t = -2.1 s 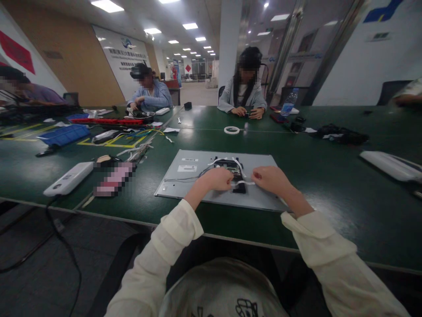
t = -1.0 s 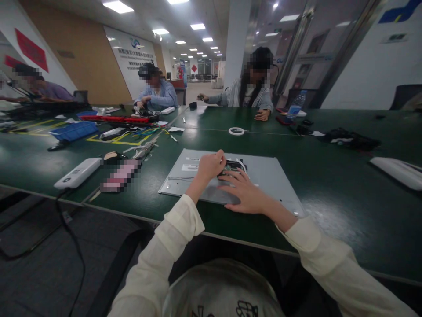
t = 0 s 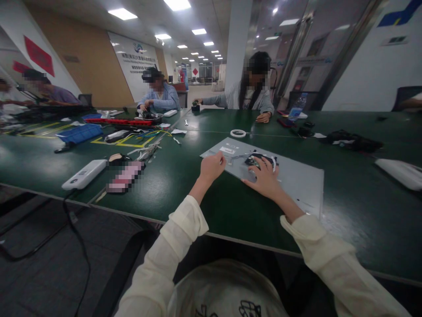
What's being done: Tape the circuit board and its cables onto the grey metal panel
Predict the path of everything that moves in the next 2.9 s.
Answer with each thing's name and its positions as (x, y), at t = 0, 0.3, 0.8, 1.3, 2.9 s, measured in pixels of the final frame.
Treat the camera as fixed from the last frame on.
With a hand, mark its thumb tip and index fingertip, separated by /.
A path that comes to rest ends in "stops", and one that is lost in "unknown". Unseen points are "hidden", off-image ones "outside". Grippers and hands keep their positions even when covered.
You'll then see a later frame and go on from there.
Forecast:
grey metal panel: (265, 173) (280, 172) (315, 177) (315, 172) (316, 173)
circuit board with cables: (258, 162) (271, 163) (306, 168) (314, 168) (324, 177)
left hand: (222, 158)/(221, 159) (223, 158)/(221, 160) (225, 159)/(223, 163) (226, 163)/(225, 166) (229, 171)/(226, 172)
right hand: (244, 180)/(249, 172) (253, 175)/(261, 170) (276, 168)/(294, 164) (282, 169)/(288, 165) (290, 174)/(286, 163)

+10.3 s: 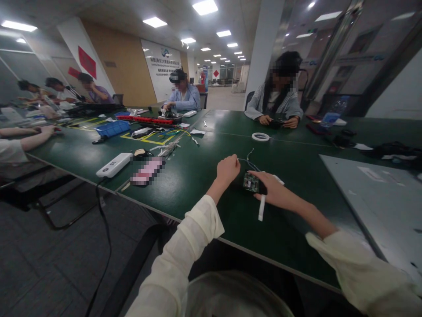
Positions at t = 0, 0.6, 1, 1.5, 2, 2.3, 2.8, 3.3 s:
circuit board with cables: (251, 182) (237, 176) (237, 177) stops
strip of white tape: (262, 208) (249, 190) (262, 179) (265, 176) (257, 171) (254, 170) stops
left hand: (237, 162)/(236, 163) (235, 162)/(236, 163) (239, 161)/(240, 162) (265, 175)/(260, 179) (254, 169)/(251, 173) (255, 169)/(252, 173) (254, 166)/(249, 171) (252, 163)/(249, 167)
right hand: (256, 193)/(250, 172) (246, 176)/(242, 174) (269, 163)/(258, 168) (269, 166)/(261, 163) (264, 167)/(259, 160) (257, 170)/(255, 172) stops

